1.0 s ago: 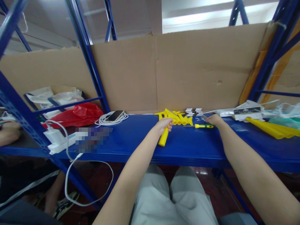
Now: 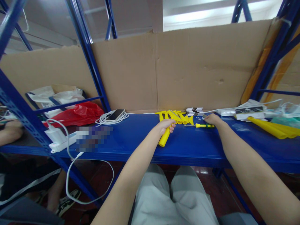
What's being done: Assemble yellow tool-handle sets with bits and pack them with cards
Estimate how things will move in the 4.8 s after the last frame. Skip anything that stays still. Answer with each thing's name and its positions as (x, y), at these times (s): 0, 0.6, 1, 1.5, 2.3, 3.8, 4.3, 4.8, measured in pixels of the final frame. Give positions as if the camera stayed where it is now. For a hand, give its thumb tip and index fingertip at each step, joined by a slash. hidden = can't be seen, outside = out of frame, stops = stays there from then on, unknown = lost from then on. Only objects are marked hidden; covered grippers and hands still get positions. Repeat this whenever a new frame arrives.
right hand: (205, 119)/(203, 121) (204, 119)/(202, 120) (201, 120)/(202, 121) (200, 121)/(201, 120) (199, 121)/(201, 117) (177, 118)/(181, 116) (192, 120)/(193, 119) (208, 128)/(207, 125)

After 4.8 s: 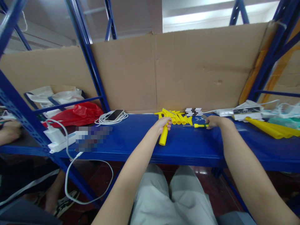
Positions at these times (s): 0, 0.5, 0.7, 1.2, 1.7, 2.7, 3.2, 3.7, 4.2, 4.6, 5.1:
green and yellow screwdriver: (201, 126) (194, 113) (194, 111) (189, 107) (190, 106) (190, 106) (189, 107) (188, 109) (184, 112) (185, 110) (186, 109)
right hand: (207, 128)/(205, 125) (194, 109)/(195, 107) (195, 105)/(197, 104) (193, 102)/(194, 101) (194, 102)/(195, 101) (194, 102)/(196, 100) (194, 102)/(196, 100) (191, 103)/(194, 101) (189, 104)/(189, 107) (190, 104)/(190, 107) (191, 104)/(188, 104)

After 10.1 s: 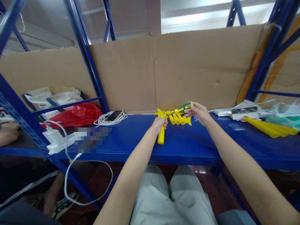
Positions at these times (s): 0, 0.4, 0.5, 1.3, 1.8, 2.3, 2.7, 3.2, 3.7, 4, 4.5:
right hand: (189, 104)/(187, 103) (188, 103)/(190, 107) (188, 103)/(190, 105) (188, 103)/(190, 107) (189, 103)/(188, 105) (189, 103)/(190, 108) (189, 102)/(192, 108) (188, 102)/(192, 109) (186, 106)/(189, 111) stops

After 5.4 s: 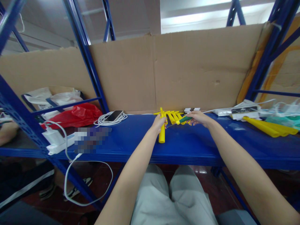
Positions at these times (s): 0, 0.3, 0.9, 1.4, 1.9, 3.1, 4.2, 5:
yellow plastic T-shaped tool handle: (162, 128) (162, 127) (165, 127) (166, 127) (166, 127) (165, 128) (167, 123) (167, 124)
green and yellow screwdriver: (184, 119) (182, 126) stops
left hand: (166, 119)/(166, 115) (167, 121)/(167, 111) (168, 126)/(173, 119) (170, 128)/(175, 121) (170, 126)/(173, 120) (171, 125)/(175, 119) (170, 123)/(172, 113) (170, 123)/(175, 112)
right hand: (183, 116)/(186, 117) (185, 126)/(185, 123) (203, 121)/(198, 118) (200, 122)/(194, 120) unknown

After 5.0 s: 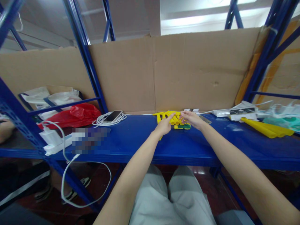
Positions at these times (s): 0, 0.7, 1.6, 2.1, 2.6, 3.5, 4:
left hand: (169, 124)/(174, 112) (174, 122)/(169, 111) (176, 125)/(173, 113) (177, 125)/(174, 114) (176, 124)/(171, 113) (178, 126)/(174, 114) (178, 126)/(175, 114)
right hand: (180, 113)/(177, 113) (203, 121)/(201, 120) (196, 120)/(195, 122) (197, 120)/(195, 120) (196, 120)/(194, 120) (178, 114)/(178, 116) (177, 114)/(179, 115)

